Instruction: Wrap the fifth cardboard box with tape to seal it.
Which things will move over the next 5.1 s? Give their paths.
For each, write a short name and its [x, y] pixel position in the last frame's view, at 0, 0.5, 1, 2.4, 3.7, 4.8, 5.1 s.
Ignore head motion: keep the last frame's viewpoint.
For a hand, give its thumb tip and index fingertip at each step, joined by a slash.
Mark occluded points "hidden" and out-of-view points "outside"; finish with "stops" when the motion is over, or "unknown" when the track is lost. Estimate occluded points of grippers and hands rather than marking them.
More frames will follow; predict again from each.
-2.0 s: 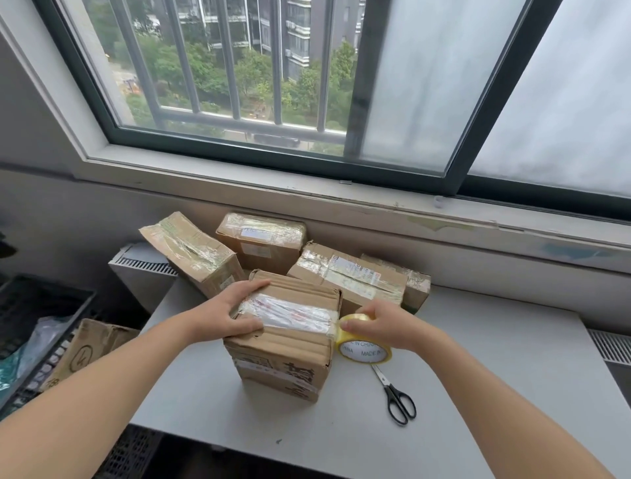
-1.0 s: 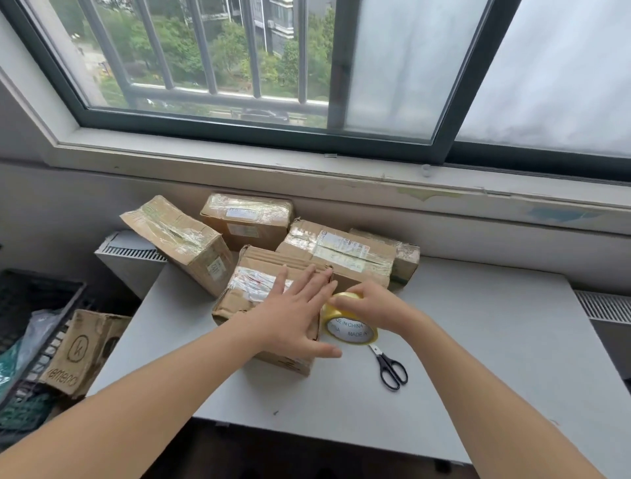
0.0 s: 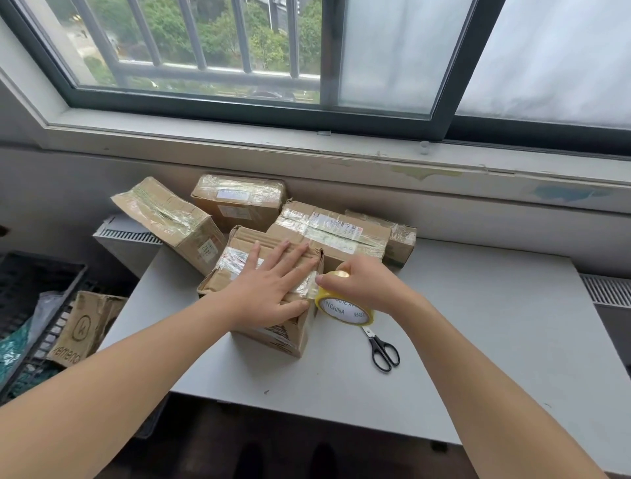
cardboard box with red-and-white tape: [262, 291] [265, 290] [271, 293] [232, 316] [255, 322] [263, 314] [274, 317]
yellow roll of packing tape: [344, 302] [335, 320] [329, 321] [293, 292] [209, 300] [332, 312] [357, 323]
left hand: [307, 298]/[315, 254] [310, 298]/[315, 255] [315, 320]/[327, 263] [233, 322]/[276, 257] [208, 274]/[213, 269] [206, 278]/[202, 270] [278, 324]/[275, 269]
right hand: [317, 279]/[350, 289] [311, 296]/[336, 316] [312, 293]/[325, 314] [290, 260]/[308, 282] [198, 280]/[227, 300] [310, 297]/[343, 309] [333, 307]/[364, 317]

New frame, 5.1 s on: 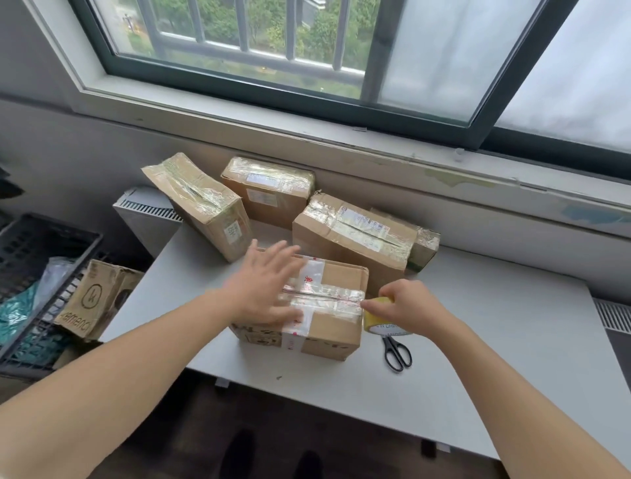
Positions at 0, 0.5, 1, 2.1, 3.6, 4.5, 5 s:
cardboard box with red-and-white tape: [301, 304] [311, 301] [309, 305] [298, 294] [312, 307] [276, 291] [296, 288]
yellow roll of packing tape: [385, 319] [395, 289] [397, 321] [383, 328] [354, 266] [322, 257] [379, 261]
left hand: [306, 311]/[305, 258] [341, 344]/[357, 256] [341, 343]/[342, 260] [375, 336]/[359, 286] [312, 314]/[330, 246] [250, 302]/[256, 228] [255, 303]/[265, 232]
right hand: [361, 301]/[392, 314] [374, 274]/[404, 285] [374, 305]/[400, 317] [362, 303]/[384, 322] [341, 239]/[368, 258] [296, 233]/[332, 239] [347, 241]/[381, 242]

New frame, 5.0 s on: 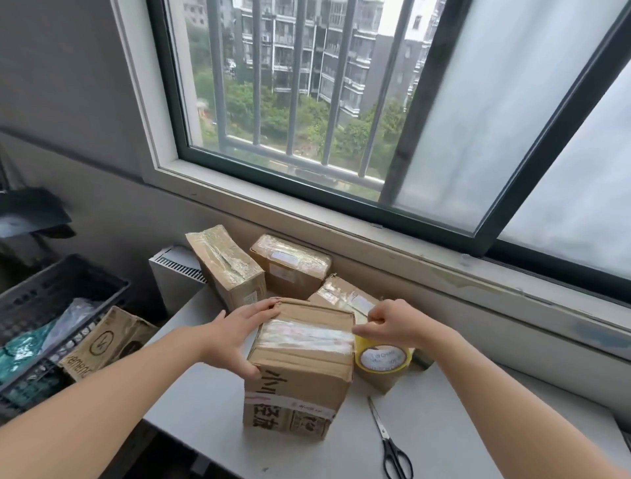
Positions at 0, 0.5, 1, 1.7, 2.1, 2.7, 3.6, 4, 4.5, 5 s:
cardboard box with red-and-white tape: [300, 367] [301, 367] [297, 366] [288, 372] [267, 368] [240, 380] [246, 371] [253, 371] [255, 370] [261, 364]
yellow roll of packing tape: [382, 353] [386, 362] [375, 370] [360, 385] [341, 362] [215, 341] [327, 349] [365, 362] [342, 385] [340, 395]
left hand: [259, 376]/[280, 307] [265, 377]/[280, 308] [296, 324]/[300, 298] [337, 404]/[361, 330] [293, 379]/[330, 320] [183, 394]/[206, 317] [219, 381]/[224, 311] [220, 382]/[226, 311] [227, 375]/[226, 313] [338, 389]/[318, 333]
right hand: [353, 328]/[385, 333] [353, 341]/[386, 346] [349, 342]/[372, 358] [338, 353]/[354, 367] [315, 328]/[343, 346] [201, 327]/[225, 334] [302, 331]/[332, 339] [330, 340]/[366, 347] [316, 365]/[346, 381] [319, 367]/[339, 389]

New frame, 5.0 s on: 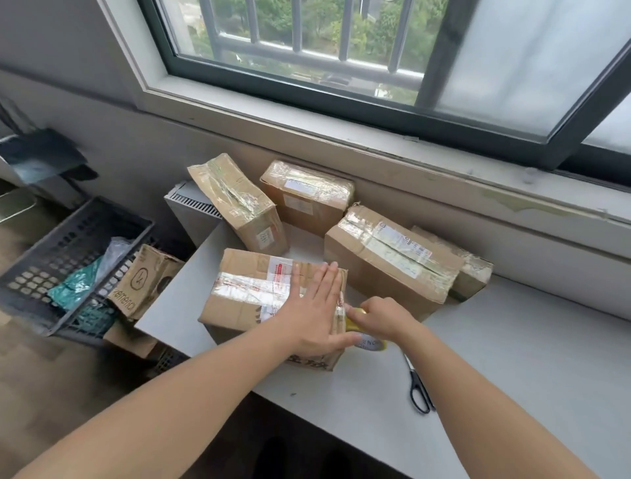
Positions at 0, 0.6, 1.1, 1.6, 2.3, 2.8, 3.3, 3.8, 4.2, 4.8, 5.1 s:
cardboard box with red-and-white tape: [276, 306] [272, 301] [310, 310] [280, 304] [299, 304] [304, 304] [305, 304] [305, 304] [310, 306] [309, 313] [310, 313]
yellow roll of packing tape: [365, 333] [359, 335] [368, 279] [267, 271] [349, 291] [389, 339] [402, 307] [398, 308] [398, 350] [389, 353] [387, 354]
left hand: [361, 332]/[339, 272] [330, 364]/[360, 293] [299, 327]/[330, 246] [244, 259]/[248, 234] [276, 247]/[272, 225] [278, 250]/[275, 229] [283, 250]/[280, 229] [281, 249]/[280, 231] [287, 250]/[287, 232] [323, 279]/[338, 247] [351, 315]/[362, 262]
right hand: [341, 306]/[363, 326] [339, 307]/[359, 330] [369, 243]/[391, 272] [259, 246]/[276, 265] [330, 259]/[372, 276] [363, 298]/[387, 323] [373, 260]/[408, 285] [360, 261]/[398, 287] [366, 318]/[404, 340] [361, 321]/[388, 345] [364, 322]/[387, 345]

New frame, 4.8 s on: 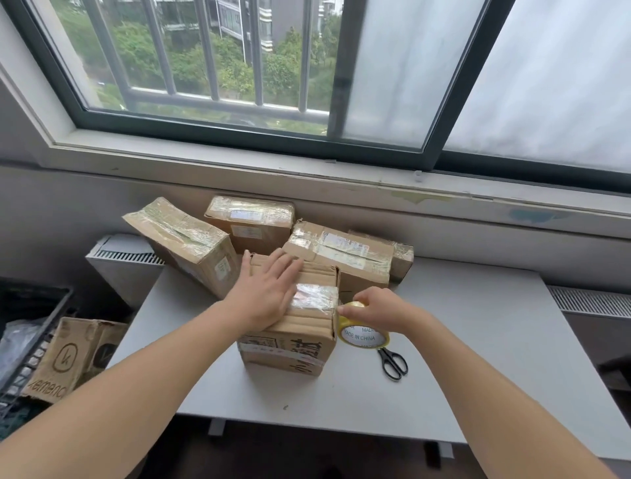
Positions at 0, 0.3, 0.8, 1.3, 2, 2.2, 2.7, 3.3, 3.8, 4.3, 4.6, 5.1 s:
cardboard box with red-and-white tape: [290, 316] [292, 315] [291, 313] [288, 313] [288, 315] [288, 316] [286, 315] [280, 313] [291, 340] [296, 345] [294, 337] [303, 333]
yellow roll of packing tape: [363, 327] [362, 328] [362, 332] [358, 333] [375, 321] [376, 323] [353, 347] [355, 343] [280, 303] [273, 321] [319, 327] [388, 373]
left hand: [296, 283]/[300, 254] [327, 304]/[322, 262] [340, 344]/[347, 289] [339, 340]/[342, 297] [329, 346]/[344, 287] [327, 347]/[345, 286] [326, 350]/[345, 302] [309, 345]/[328, 317] [246, 339]/[234, 324] [262, 354]/[282, 275] [259, 356]/[286, 281] [265, 353]/[285, 279]
right hand: [335, 308]/[360, 322] [337, 308]/[360, 322] [341, 309]/[359, 328] [339, 308]/[355, 330] [351, 291]/[374, 311] [350, 294]/[376, 312] [334, 316]/[354, 340] [352, 313]/[363, 336] [258, 286]/[283, 296] [256, 300]/[258, 297] [298, 302]/[335, 317] [361, 347]/[389, 363]

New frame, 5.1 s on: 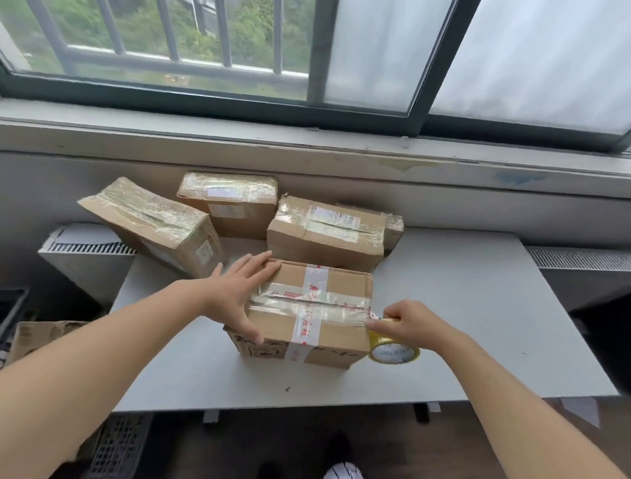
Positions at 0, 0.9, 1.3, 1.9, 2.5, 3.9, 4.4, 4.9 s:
yellow roll of packing tape: [393, 345] [387, 347] [386, 348] [392, 261] [376, 236] [400, 320] [395, 322] [395, 322]
left hand: [265, 339]/[278, 259] [341, 354]/[335, 286] [298, 335]/[301, 259] [298, 335]/[298, 257] [279, 322]/[255, 266] [283, 313]/[259, 278] [275, 278]/[252, 271] [344, 297]/[313, 252]
right hand: [364, 322]/[393, 335] [363, 320]/[382, 339] [360, 322]/[378, 341] [356, 248]/[395, 257] [337, 222]/[380, 230] [366, 304]/[401, 311] [366, 303]/[393, 316] [366, 303]/[396, 317]

